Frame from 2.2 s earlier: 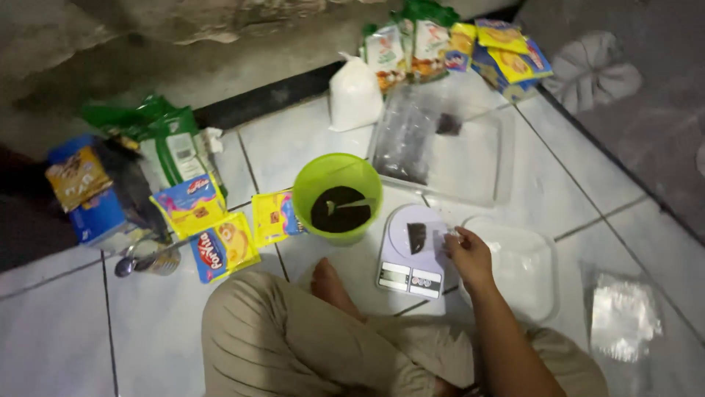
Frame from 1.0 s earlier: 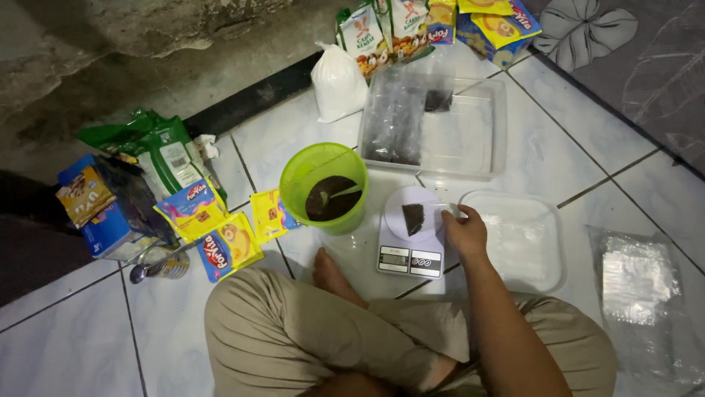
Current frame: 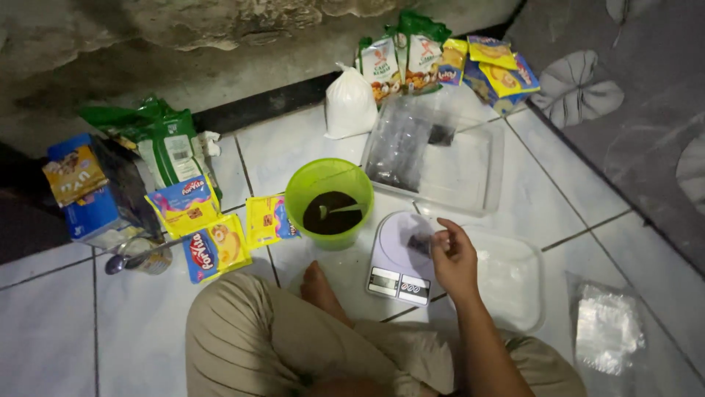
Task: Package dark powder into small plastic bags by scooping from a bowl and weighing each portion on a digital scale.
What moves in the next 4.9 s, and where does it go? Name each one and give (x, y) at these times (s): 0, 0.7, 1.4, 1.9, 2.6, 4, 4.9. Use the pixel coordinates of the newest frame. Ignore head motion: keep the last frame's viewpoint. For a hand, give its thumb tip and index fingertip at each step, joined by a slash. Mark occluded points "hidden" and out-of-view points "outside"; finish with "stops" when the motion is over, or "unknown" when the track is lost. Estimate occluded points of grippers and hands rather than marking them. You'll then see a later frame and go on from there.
small clear bag of dark powder: (423, 243) (363, 213) (352, 210) (355, 211) (357, 210) (350, 217) (414, 243)
left hand: (396, 374)/(388, 374) (355, 223)/(363, 222) (346, 212)/(353, 215) (348, 213)/(353, 213) (351, 214)/(357, 212) (346, 225)/(347, 208) (373, 245)/(375, 243)
right hand: (436, 244)/(440, 222) (344, 196)/(339, 190) (340, 185)/(335, 190) (349, 184)/(345, 191) (351, 185)/(344, 202) (365, 213)/(361, 196) (436, 249)/(440, 242)

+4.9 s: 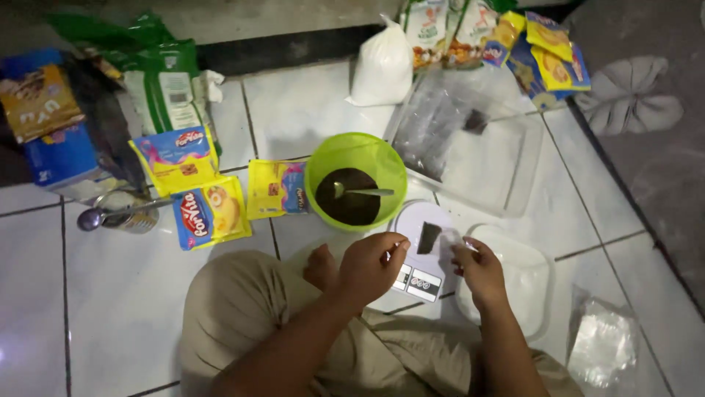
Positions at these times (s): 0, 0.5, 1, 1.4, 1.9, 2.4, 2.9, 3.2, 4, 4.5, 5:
small clear bag of dark powder: (435, 239) (435, 241) (434, 241) (435, 241) (459, 230) (483, 148) (473, 125) stops
left hand: (405, 245)/(406, 242) (405, 245)/(404, 244) (407, 244)/(405, 242) (405, 244)/(402, 243) (408, 247)/(407, 244) (419, 254)/(412, 263) (416, 270)/(412, 278) (415, 269)/(405, 280) (415, 262)/(412, 266) (413, 253)/(409, 255) (401, 294)/(402, 290)
right hand: (460, 250)/(463, 242) (461, 244)/(468, 248) (461, 244)/(465, 250) (458, 247)/(457, 253) (483, 230)/(480, 225) (499, 139)/(496, 136) (486, 113)/(482, 115) (493, 112)/(493, 109) (459, 153)/(458, 135) (528, 243)/(530, 239) (471, 289)/(495, 279)

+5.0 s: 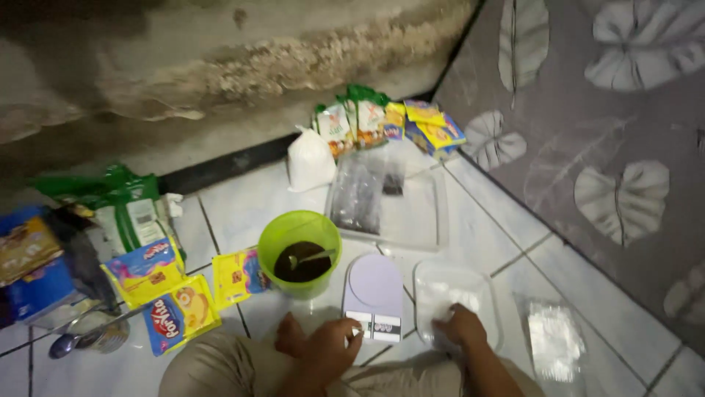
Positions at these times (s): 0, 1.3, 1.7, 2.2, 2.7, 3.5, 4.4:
left hand: (361, 334)/(361, 331) (367, 327)/(364, 329) (366, 324)/(365, 326) (368, 327)/(361, 323) (371, 332)/(365, 323) (370, 333)/(367, 322) (382, 339)/(380, 334)
right hand: (433, 321)/(453, 307) (384, 327)/(383, 312) (386, 327)/(386, 318) (386, 325)/(383, 325) (389, 324)/(384, 321) (384, 333)/(385, 326) (385, 329)/(375, 335)

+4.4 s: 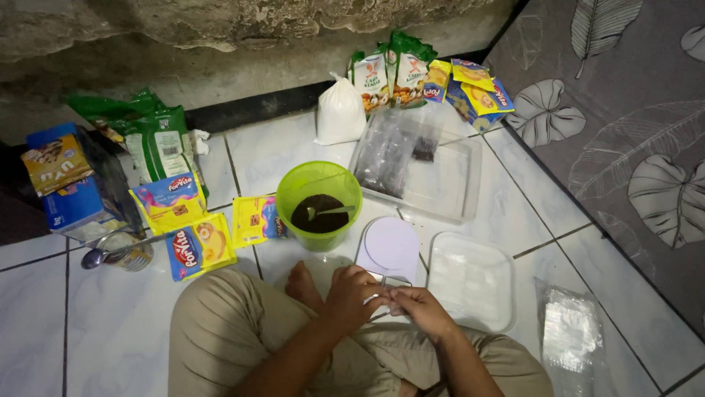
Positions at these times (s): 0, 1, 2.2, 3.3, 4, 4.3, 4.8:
small clear plastic bag: (388, 298) (364, 279) (291, 192) (286, 182) (286, 186) (288, 190) (301, 197)
small metal spoon: (327, 211) (327, 211) (327, 211) hidden (322, 207) (322, 199) (344, 175)
left hand: (388, 299)/(387, 294) (368, 269)/(368, 268) (280, 187)/(282, 187) (281, 177)/(275, 176) (282, 179)/(276, 178) (279, 183)/(277, 182) (296, 193)/(291, 192)
right hand: (393, 290)/(382, 295) (444, 262)/(420, 270) (349, 211)/(342, 208) (326, 200)/(336, 207) (325, 205)/(327, 214) (332, 199)/(330, 204) (358, 172)/(356, 177)

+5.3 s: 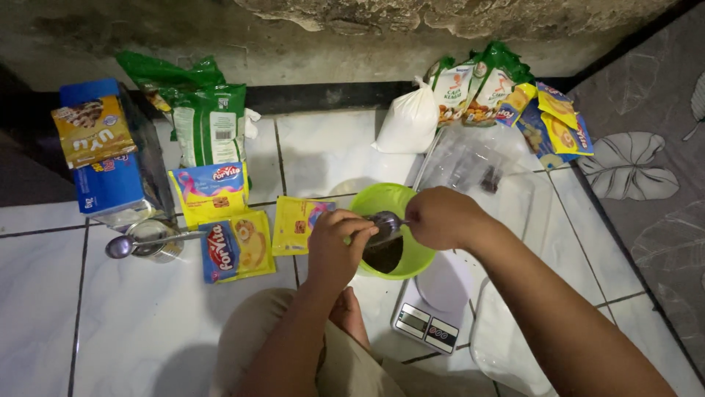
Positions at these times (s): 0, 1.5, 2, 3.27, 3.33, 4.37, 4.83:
small clear plastic bag: (380, 235) (374, 226) (381, 233) (372, 233) (371, 234) (365, 239) (358, 237)
small metal spoon: (398, 223) hidden (410, 233) (423, 201) (436, 198) (390, 246) (390, 246)
left hand: (375, 228)/(373, 227) (369, 216)/(364, 214) (371, 221)/(366, 218) (368, 221)/(365, 218) (367, 220)/(363, 217) (365, 222)/(362, 222) (352, 224)/(357, 225)
right hand: (411, 225)/(413, 229) (383, 244)/(389, 238) (418, 232)/(418, 234) (447, 217)/(450, 222) (466, 217)/(466, 222) unknown

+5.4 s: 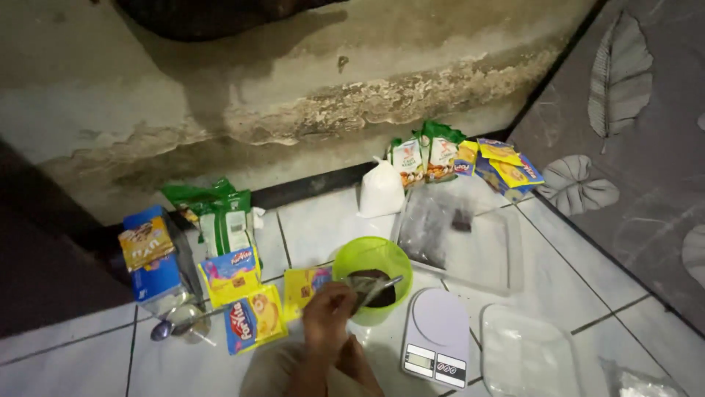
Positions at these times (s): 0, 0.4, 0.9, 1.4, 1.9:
small clear plastic bag: (366, 292) (444, 378) (438, 380) (449, 378) (452, 372)
left hand: (354, 295)/(353, 295) (441, 366)/(441, 366) (438, 359)/(435, 354) (445, 374)/(445, 370) (429, 356)/(432, 354)
right hand: (357, 343)/(347, 333) (450, 388)/(452, 353) (450, 368)/(443, 366) (464, 379)/(456, 376) (471, 357)/(465, 357)

